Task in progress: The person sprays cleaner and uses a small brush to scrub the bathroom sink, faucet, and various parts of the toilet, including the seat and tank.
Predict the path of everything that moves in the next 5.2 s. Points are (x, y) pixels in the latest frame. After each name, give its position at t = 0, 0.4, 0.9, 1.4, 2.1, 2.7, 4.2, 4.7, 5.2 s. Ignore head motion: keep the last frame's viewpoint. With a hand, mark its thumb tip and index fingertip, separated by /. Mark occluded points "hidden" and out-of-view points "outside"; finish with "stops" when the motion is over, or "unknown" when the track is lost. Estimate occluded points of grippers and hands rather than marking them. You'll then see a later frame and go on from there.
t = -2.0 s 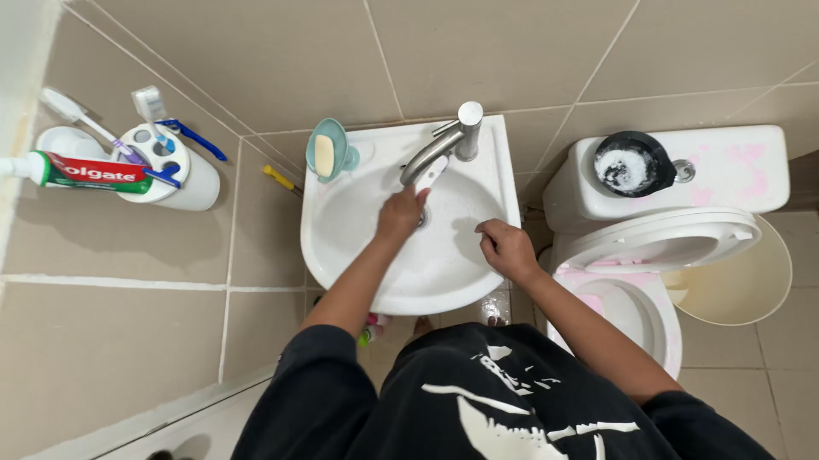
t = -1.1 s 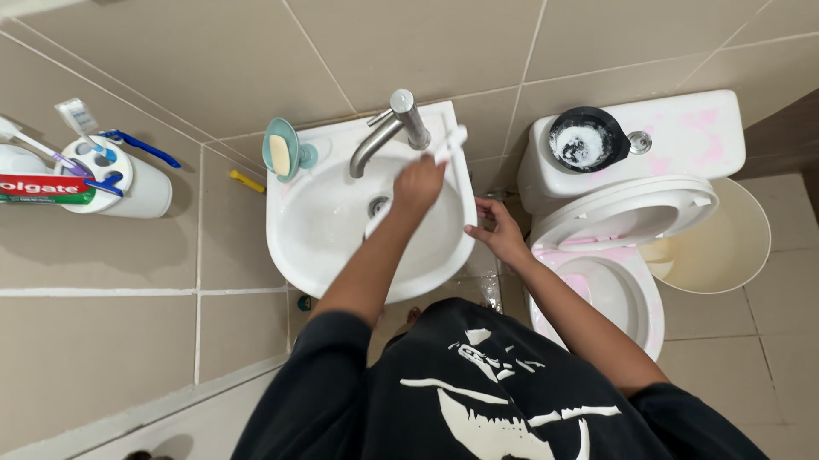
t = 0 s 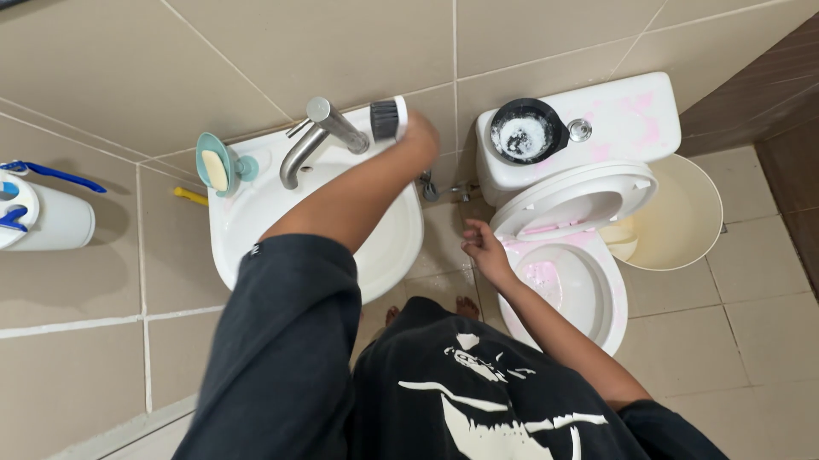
white double-ended scrub brush: (409, 141) (406, 155) (377, 248) (228, 389) (320, 350) (334, 340) (264, 322) (291, 302) (299, 283)
pink spray bottle with green trigger: (323, 340) (323, 340) (323, 340) (323, 340) (323, 340) (345, 342) (277, 456) (379, 327) (402, 239)
left hand: (419, 152)/(417, 147) (430, 175)/(429, 173) (417, 239)/(416, 224) (235, 366)/(229, 347) (320, 341)/(321, 342) (333, 335)/(336, 332) (270, 316)/(286, 312) (297, 287)/(311, 285) (304, 273)/(318, 276)
right hand: (464, 247)/(468, 223) (471, 245)/(469, 223) (456, 248)/(450, 242) (399, 309)/(400, 307) (384, 333)/(379, 316) (367, 339)/(357, 318) (406, 296)/(405, 267) (423, 229)/(420, 214) (417, 170)/(417, 163)

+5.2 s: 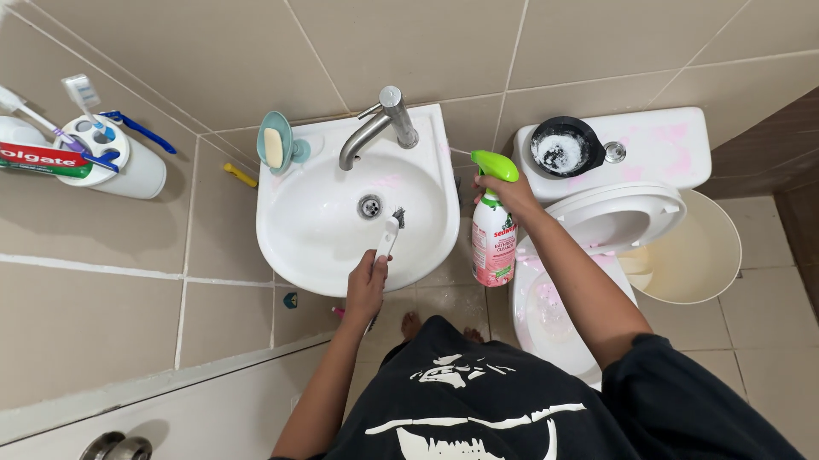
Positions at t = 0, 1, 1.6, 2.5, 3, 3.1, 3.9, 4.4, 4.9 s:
white double-ended scrub brush: (376, 264) (410, 221) (446, 172) (436, 163) (438, 223) (435, 199) (385, 339) (312, 339) (289, 317)
pink spray bottle with green trigger: (494, 224) (517, 284) (531, 259) (536, 252) (536, 272) (533, 284) (495, 356) (462, 370) (384, 376)
left hand: (384, 256)/(390, 262) (452, 218)/(456, 214) (468, 170)/(463, 167) (457, 159)/(454, 159) (464, 228)/(459, 230) (468, 213)/(465, 214) (419, 326)/(428, 306) (349, 317)/(356, 303) (326, 307)/(335, 294)
right hand: (480, 183)/(479, 178) (487, 247)/(488, 243) (494, 231)/(494, 228) (499, 235)/(496, 227) (504, 251)/(503, 242) (504, 259)/(502, 250) (478, 313)/(472, 301) (472, 319)/(463, 302) (426, 325)/(418, 308)

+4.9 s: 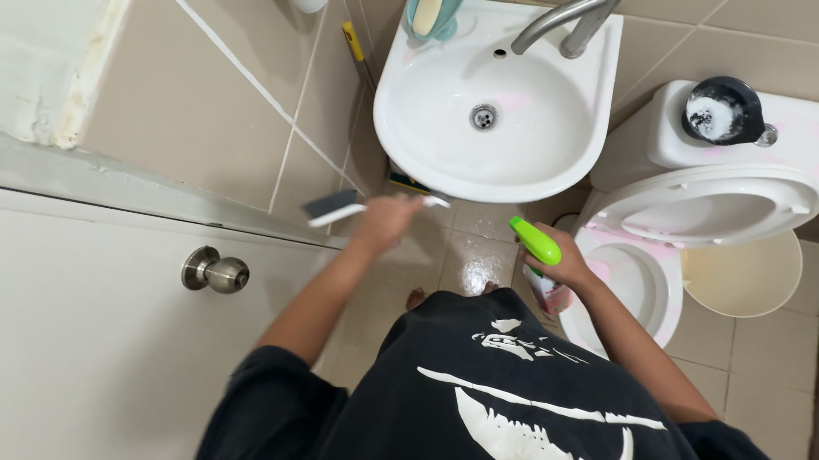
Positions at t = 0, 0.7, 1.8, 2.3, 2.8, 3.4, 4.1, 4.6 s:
white double-ended scrub brush: (376, 207) (391, 238) (429, 219) (402, 200) (391, 195) (367, 149) (366, 105) (345, 172)
pink spray bottle with green trigger: (545, 271) (496, 255) (484, 237) (465, 217) (460, 221) (435, 166) (434, 180) (464, 198)
left hand: (417, 209)/(428, 200) (401, 210)/(408, 210) (420, 185)/(425, 192) (401, 168)/(408, 176) (380, 149)/(394, 164) (373, 101)/(381, 118) (372, 75)/(375, 93) (369, 140)/(369, 132)
right hand: (522, 253)/(517, 235) (473, 243)/(472, 224) (453, 222)/(454, 201) (435, 205)/(439, 187) (428, 202)/(434, 186) (400, 119)/(410, 121) (400, 141)/(408, 141) (428, 151)/(439, 153)

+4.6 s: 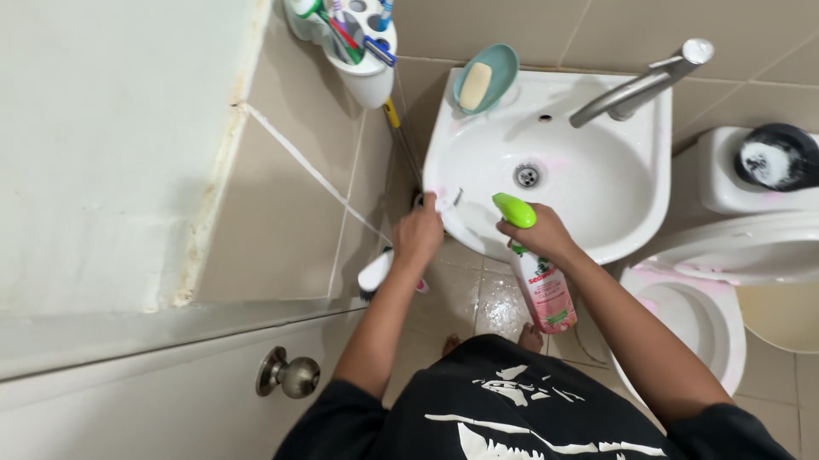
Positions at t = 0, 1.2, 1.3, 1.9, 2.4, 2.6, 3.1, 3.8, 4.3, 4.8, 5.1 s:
white double-ended scrub brush: (409, 243) (432, 254) (432, 255) (409, 207) (437, 215) (478, 228) (432, 221) (522, 243) (501, 200) (497, 189) (465, 221)
pink spray bottle with green trigger: (537, 270) (626, 254) (602, 255) (656, 303) (680, 288) (689, 298) (707, 301) (680, 299) (680, 302) (681, 294) (670, 286)
left hand: (433, 212)/(430, 202) (454, 229)/(447, 222) (455, 229)/(448, 222) (442, 197)/(439, 194) (470, 198)/(466, 200) (491, 202)/(488, 204) (484, 201)/(480, 200) (526, 211)/(526, 203) (526, 190)/(527, 185) (530, 199)/(543, 191) (492, 220)/(508, 216)
right hand: (497, 224)/(505, 223) (593, 210)/(601, 206) (566, 211)/(572, 206) (614, 259)/(618, 250) (646, 257)/(651, 244) (656, 267)/(657, 245) (669, 271)/(671, 251) (650, 264)/(653, 247) (649, 261)/(654, 250) (651, 260)/(655, 243) (639, 250)/(643, 237)

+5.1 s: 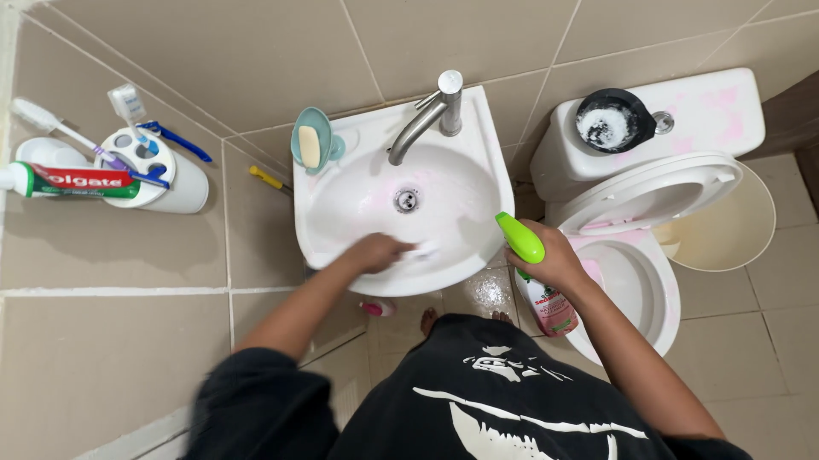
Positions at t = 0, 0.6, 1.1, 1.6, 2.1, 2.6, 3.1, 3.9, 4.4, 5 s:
white double-ended scrub brush: (371, 258) (327, 198) (339, 231) (340, 230) (341, 231) (346, 229) (409, 243) (373, 239) (387, 198) (453, 205)
pink spray bottle with green trigger: (541, 281) (538, 281) (521, 219) (533, 152) (516, 177) (481, 213) (533, 234) (541, 251) stops
left hand: (396, 250)/(412, 240) (350, 192)/(357, 185) (359, 215)/(371, 199) (359, 218)/(371, 201) (360, 217)/(371, 200) (359, 214)/(369, 199) (421, 226)/(439, 209) (407, 223)/(420, 210) (412, 159)/(413, 145) (450, 166)/(441, 142)
right hand: (505, 254)/(510, 239) (497, 252)/(503, 234) (491, 178)/(497, 172) (482, 107)/(490, 96) (469, 139)/(476, 132) (430, 183)/(439, 173) (498, 198)/(507, 183) (508, 218)/(514, 200) (515, 221)/(520, 206) (510, 219)/(513, 201)

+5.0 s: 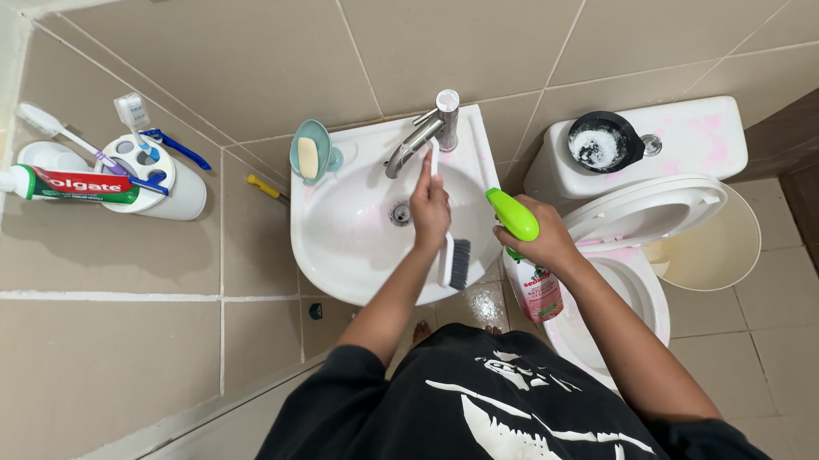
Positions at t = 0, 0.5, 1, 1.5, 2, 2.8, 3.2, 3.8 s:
white double-ended scrub brush: (442, 217) (434, 217) (420, 171) (426, 189) (425, 203) (372, 234) (397, 215) (427, 191)
pink spray bottle with green trigger: (530, 263) (525, 257) (533, 261) (536, 267) (537, 270) (527, 270) (521, 275) (523, 278)
left hand: (438, 179)/(429, 156) (449, 193)/(448, 166) (440, 170)/(458, 147) (447, 175)/(458, 156) (444, 181)/(452, 173) (374, 198)/(367, 172) (405, 169)/(394, 143) (439, 169)/(421, 134)
right hand: (496, 232)/(498, 215) (494, 230)/(497, 214) (502, 237)/(505, 219) (504, 238)/(506, 224) (503, 241)/(506, 227) (493, 242)/(494, 226) (487, 245)/(490, 227) (490, 248)/(492, 232)

